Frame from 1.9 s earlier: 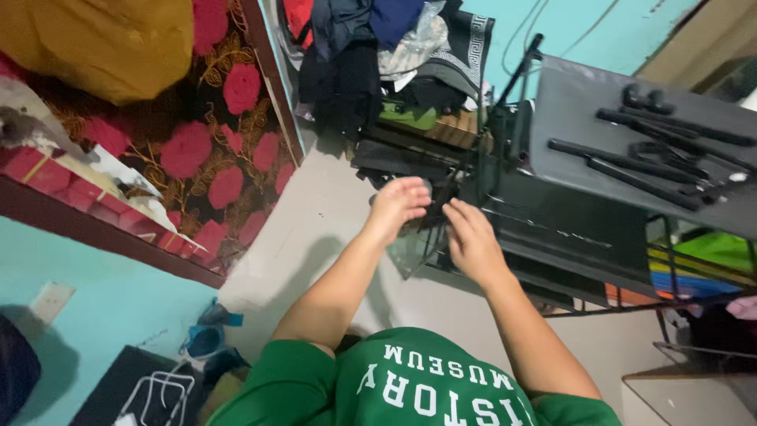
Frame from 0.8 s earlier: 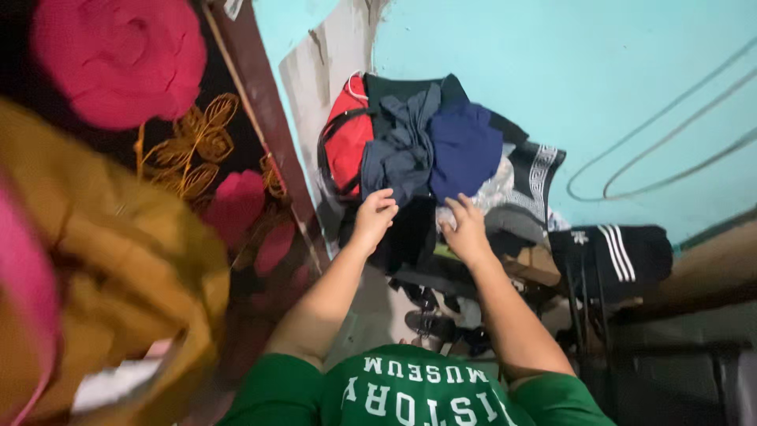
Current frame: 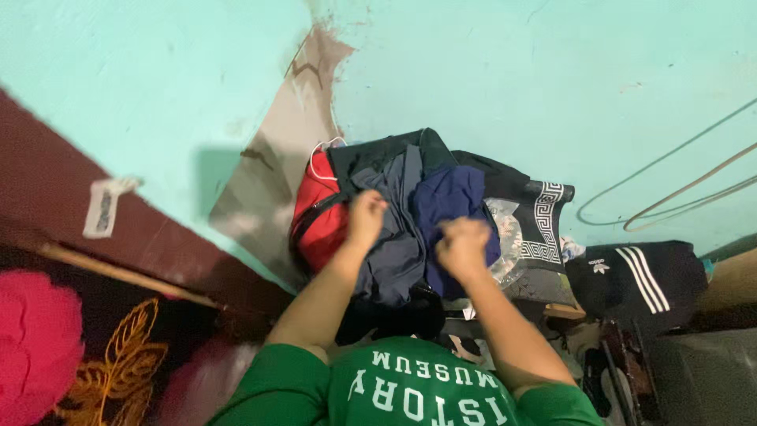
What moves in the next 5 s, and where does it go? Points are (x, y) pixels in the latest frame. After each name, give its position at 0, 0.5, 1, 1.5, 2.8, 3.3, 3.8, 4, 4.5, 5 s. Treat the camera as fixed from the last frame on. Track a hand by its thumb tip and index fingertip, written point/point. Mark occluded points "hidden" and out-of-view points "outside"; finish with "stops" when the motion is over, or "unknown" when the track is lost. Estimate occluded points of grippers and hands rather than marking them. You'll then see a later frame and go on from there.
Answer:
navy blue garment: (453, 213) (444, 239) (420, 240) (398, 248) (420, 233) (425, 220) stops
dark grey garment: (390, 231) (388, 213) (376, 219) (365, 225) (377, 236) (365, 242) (348, 211) stops
glossy dark green bag: (384, 154) (384, 154) (402, 150) (410, 191) (409, 158) (392, 158) stops
black plastic hook clip: hidden hidden hidden hidden hidden hidden (442, 243) (438, 267) (478, 388) outside
left hand: (388, 198)/(383, 195) (426, 211)/(436, 200) (390, 156)/(372, 139) (371, 143)/(372, 155) (406, 159)/(390, 167) (404, 180)/(392, 157) (426, 239)/(421, 215) (429, 258)/(428, 233) (479, 349)/(489, 330) outside
right hand: (443, 243)/(439, 227) (449, 197)/(447, 195) (441, 227)/(448, 195) (419, 276)/(408, 259) (443, 213)/(445, 181) (419, 252)/(409, 233) (445, 251)/(440, 224) (442, 277)/(437, 248) (483, 398)/(490, 357) outside

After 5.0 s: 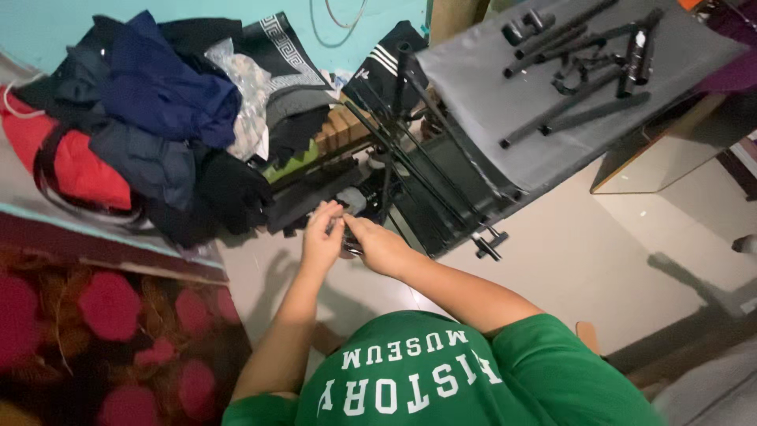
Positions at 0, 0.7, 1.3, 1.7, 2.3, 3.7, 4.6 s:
black plastic hook clip: (352, 246) (422, 303) (491, 236) (478, 239) (515, 245) (552, 255) (553, 260)
pair of thin black rods: (438, 189) (438, 189) (459, 209) (468, 209) (500, 218) (533, 205) (541, 218)
short black connector tube: (487, 246) (487, 246) (484, 244) (499, 246) (537, 255) (598, 262) (585, 265)
left hand: (340, 222)/(339, 208) (398, 284)/(396, 273) (463, 240)/(431, 233) (459, 233)/(434, 236) (449, 241)/(434, 245) (525, 227)/(498, 236) (519, 222)/(515, 234)
right hand: (357, 252)/(346, 216) (429, 304)/(416, 284) (475, 231)/(474, 218) (460, 230)/(460, 226) (508, 232)/(503, 229) (541, 245)/(537, 246) (549, 245)/(540, 243)

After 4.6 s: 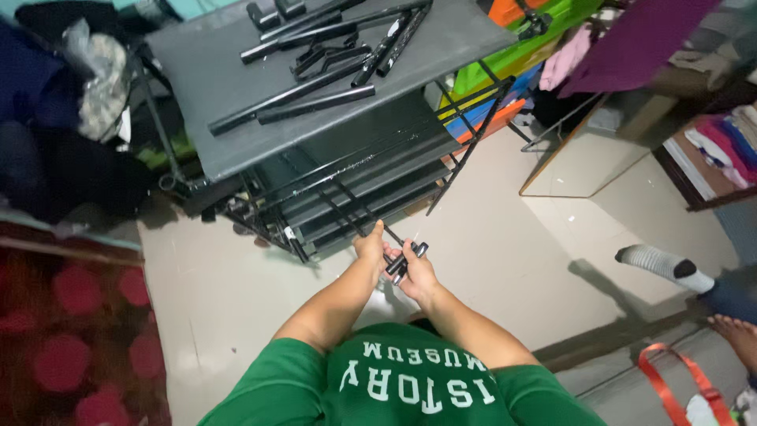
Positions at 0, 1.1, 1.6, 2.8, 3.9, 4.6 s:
black plastic hook clip: (413, 257) (459, 220) (457, 215) (468, 208) (469, 198) (450, 217)
pair of thin black rods: (352, 211) (379, 177) (368, 173) (369, 165) (377, 165) (354, 169)
short black connector tube: (399, 262) (448, 223) (443, 223) (464, 210) (463, 196) (444, 217)
left hand: (379, 216)/(376, 229) (390, 192)/(396, 197) (385, 189)/(393, 192) (411, 163)/(389, 136) (399, 191)/(375, 171) (416, 171)/(364, 197)
right hand: (408, 241)/(404, 239) (446, 204)/(438, 210) (443, 204)/(435, 210) (454, 193)/(441, 202) (454, 183)/(449, 185) (435, 217)/(432, 207)

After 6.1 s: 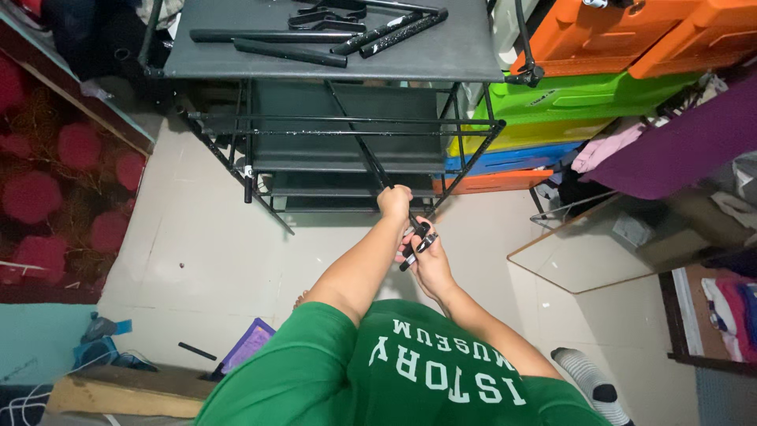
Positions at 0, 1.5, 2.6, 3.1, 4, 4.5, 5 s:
black plastic hook clip: (421, 246) (426, 243) (455, 253) (487, 213) (512, 167) (509, 162) (497, 149)
pair of thin black rods: (364, 151) (326, 139) (356, 127) (377, 122) (406, 127) (418, 125) (421, 123)
short black connector tube: (414, 241) (411, 239) (441, 259) (474, 215) (502, 172) (499, 166) (485, 152)
left hand: (407, 188)/(409, 188) (390, 160)/(404, 181) (368, 188)/(341, 162) (369, 190)/(333, 164) (362, 196)/(333, 173) (371, 198)/(342, 173) (381, 201)/(352, 175)
right hand: (415, 236)/(418, 218) (414, 235)/(417, 221) (453, 244)/(454, 229) (474, 201)/(478, 189) (495, 167)/(491, 159) (491, 164)/(487, 155) (478, 150)/(475, 143)

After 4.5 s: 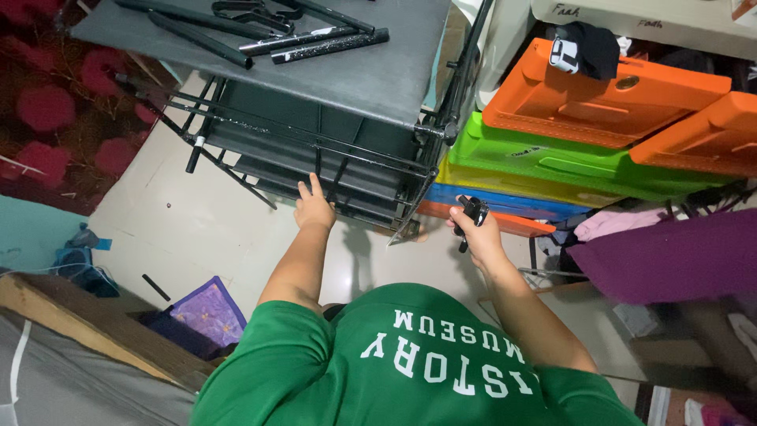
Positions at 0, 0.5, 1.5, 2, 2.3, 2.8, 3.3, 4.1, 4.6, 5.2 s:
black plastic hook clip: (475, 214) (467, 197) (456, 186) (444, 177) (448, 175) (444, 178) (447, 180) (447, 179) (448, 179) (454, 179)
short black connector tube: (464, 215) (454, 196) hidden hidden hidden hidden hidden hidden hidden hidden
left hand: (334, 205)/(310, 172) (343, 211)/(320, 177) (408, 168)/(414, 166) (399, 161)/(408, 166) (396, 155)/(409, 160) (415, 183)/(411, 164) (422, 185)/(417, 165) (431, 186)/(427, 166) (431, 185)/(424, 168) (417, 172)/(415, 164)
right hand: (454, 211)/(458, 200) (445, 192)/(448, 183) (432, 181)/(432, 166) (415, 174)/(415, 165) (419, 171)/(420, 162) (418, 176)/(422, 161) (421, 179)/(426, 163) (426, 181)/(430, 165) stops

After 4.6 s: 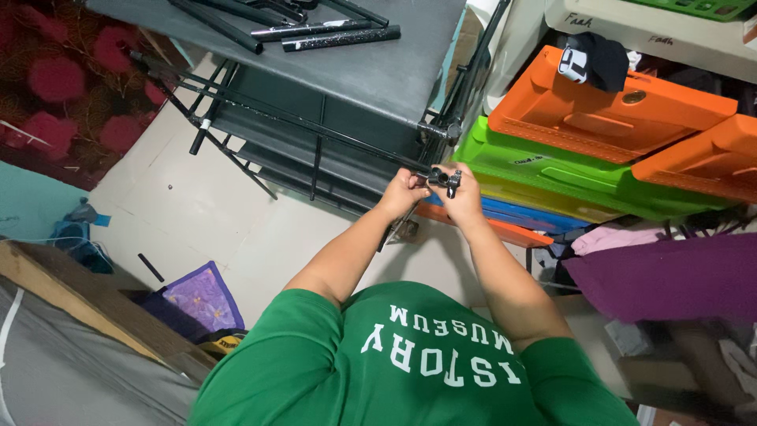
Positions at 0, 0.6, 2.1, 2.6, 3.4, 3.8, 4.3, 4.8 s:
left hand: (434, 188)/(429, 170) (422, 174)/(421, 165) (421, 178)/(419, 169) (410, 182)/(408, 174) (406, 171)/(406, 167) (405, 163)/(405, 159) (405, 162)/(404, 157) (412, 165)/(413, 163)

